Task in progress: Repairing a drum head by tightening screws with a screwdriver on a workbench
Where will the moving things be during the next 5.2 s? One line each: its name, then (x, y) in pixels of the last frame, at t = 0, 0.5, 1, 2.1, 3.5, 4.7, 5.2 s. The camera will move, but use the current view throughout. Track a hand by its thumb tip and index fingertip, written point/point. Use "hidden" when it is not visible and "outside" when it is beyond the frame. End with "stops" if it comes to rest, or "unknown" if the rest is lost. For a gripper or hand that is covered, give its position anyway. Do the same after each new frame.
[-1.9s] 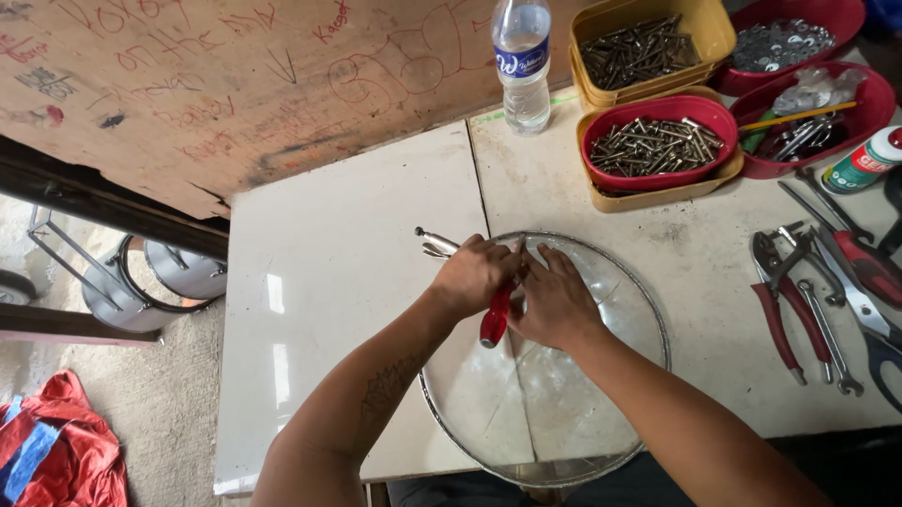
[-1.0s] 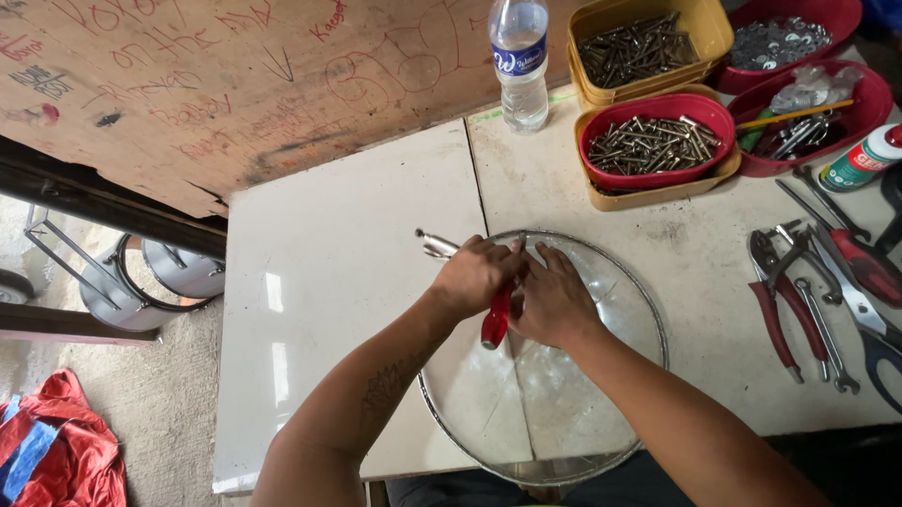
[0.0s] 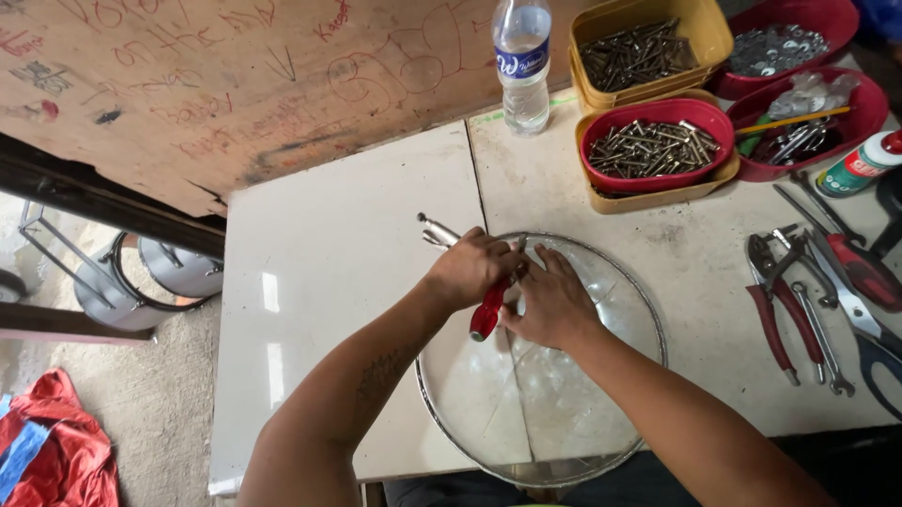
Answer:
red-handled screwdriver clamped in locking pliers: (485, 283) (475, 283) (479, 286) (479, 282) outside (484, 304) (484, 296)
left hand: (516, 277)/(511, 264) (498, 277)/(489, 274) (498, 279)/(496, 274) (506, 273)/(495, 269) outside (497, 288)/(501, 289) (503, 289)/(498, 283)
right hand: (502, 311)/(521, 277) (504, 317)/(517, 287) (501, 317)/(511, 281) (503, 318)/(515, 284) (497, 314)/(516, 298) (524, 325)/(541, 284) (525, 324)/(542, 284)

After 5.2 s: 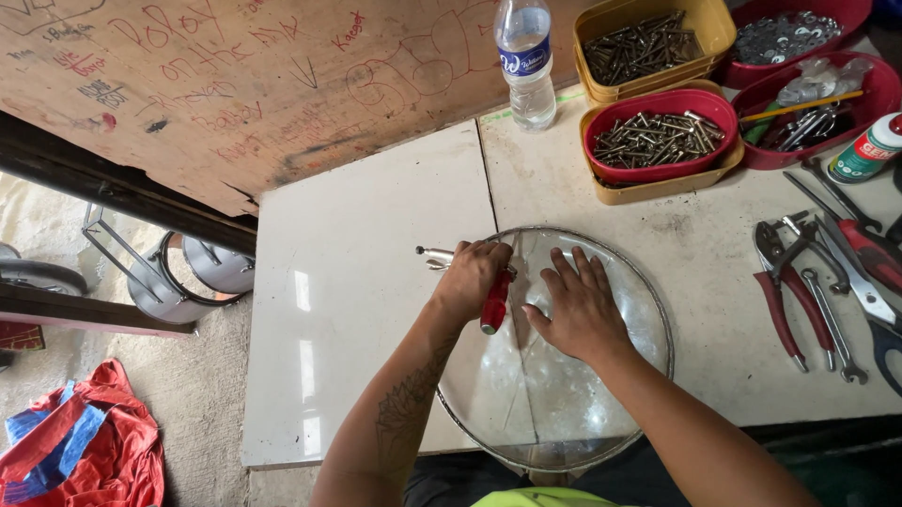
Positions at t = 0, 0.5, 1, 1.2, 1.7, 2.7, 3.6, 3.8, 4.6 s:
left hand: (508, 278)/(502, 272) (501, 269)/(496, 259) (499, 277)/(497, 261) (502, 266)/(495, 259) (506, 277)/(503, 266) (514, 270)/(505, 266) (518, 263)/(506, 259) (518, 271)/(510, 267) (522, 270)/(514, 265)

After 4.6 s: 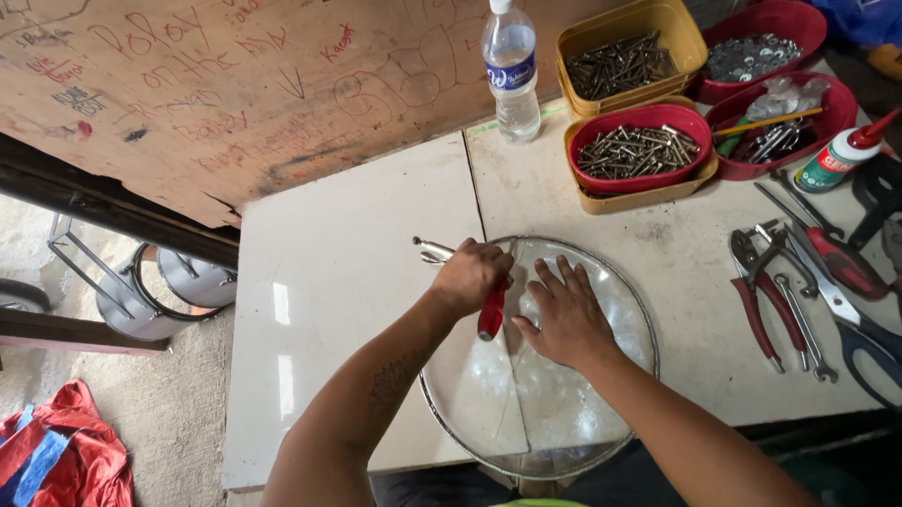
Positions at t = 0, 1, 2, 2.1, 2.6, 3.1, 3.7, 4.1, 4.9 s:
red-handled screwdriver clamped in locking pliers: (485, 287) (485, 284) (488, 283) (488, 282) (355, 311) (317, 332) (395, 355) (484, 299) (475, 299)
left hand: (509, 279)/(502, 274) (513, 270)/(502, 268) (513, 275)/(504, 271) (514, 273)/(503, 268) (374, 308)/(367, 293) (348, 351)/(336, 348) (408, 338)/(399, 331) (492, 286)/(493, 279) (491, 287)/(489, 283)

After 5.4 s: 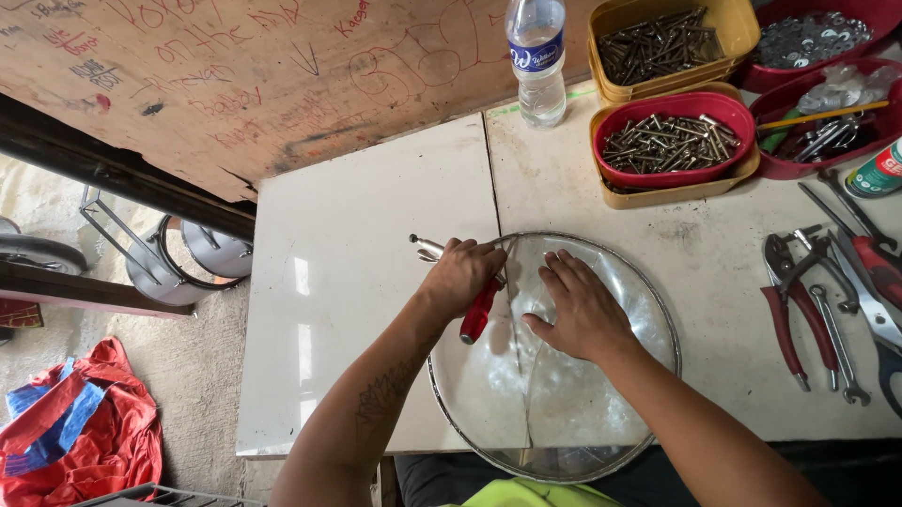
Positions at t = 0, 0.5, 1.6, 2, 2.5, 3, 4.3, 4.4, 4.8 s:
left hand: (498, 286)/(490, 275) (498, 282)/(506, 262) (499, 280)/(498, 265) stops
right hand: (530, 321)/(543, 271) (531, 320)/(544, 270) (504, 282)/(525, 237) (508, 283)/(523, 245) stops

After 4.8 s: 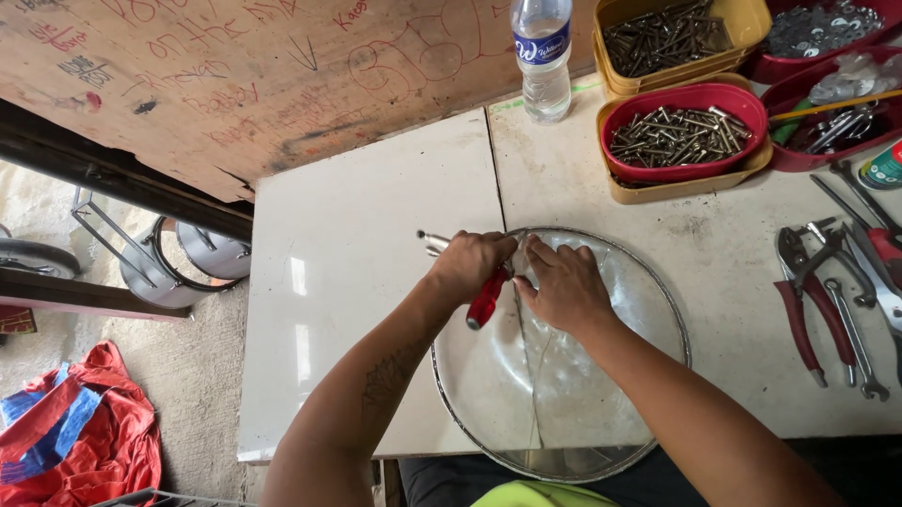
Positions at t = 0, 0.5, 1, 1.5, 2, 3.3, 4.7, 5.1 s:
red-handled screwdriver clamped in locking pliers: (481, 279) (483, 280) (484, 276) (491, 285) (491, 281) stops
right hand: (521, 283)/(527, 247) (519, 281)/(527, 247) (519, 283)/(526, 249) (520, 283)/(525, 250) (521, 281)/(526, 248) (514, 281)/(531, 266) stops

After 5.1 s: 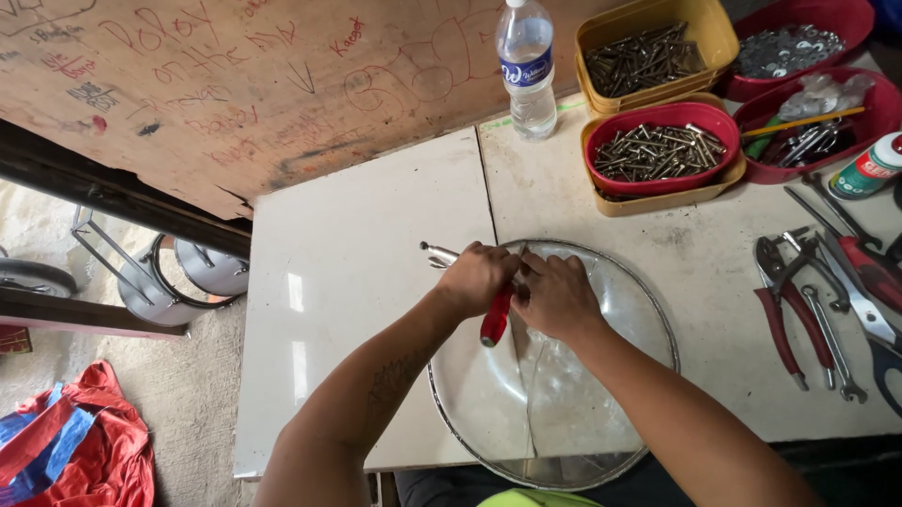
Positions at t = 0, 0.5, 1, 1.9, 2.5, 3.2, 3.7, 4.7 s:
red-handled screwdriver clamped in locking pliers: (490, 292) (495, 291) (494, 289) (373, 349) (383, 351) (374, 361) stops
left hand: (508, 278)/(510, 275) (513, 275)/(509, 276) (514, 280)/(515, 275) (378, 351)/(376, 327) (356, 319)/(356, 313) (383, 341)/(346, 321) (402, 379)/(368, 334) (375, 358)/(370, 328)
right hand: (509, 288)/(524, 280) (509, 289)/(524, 278) (510, 294)/(524, 277) (524, 310)/(526, 282) (607, 345)/(614, 328) stops

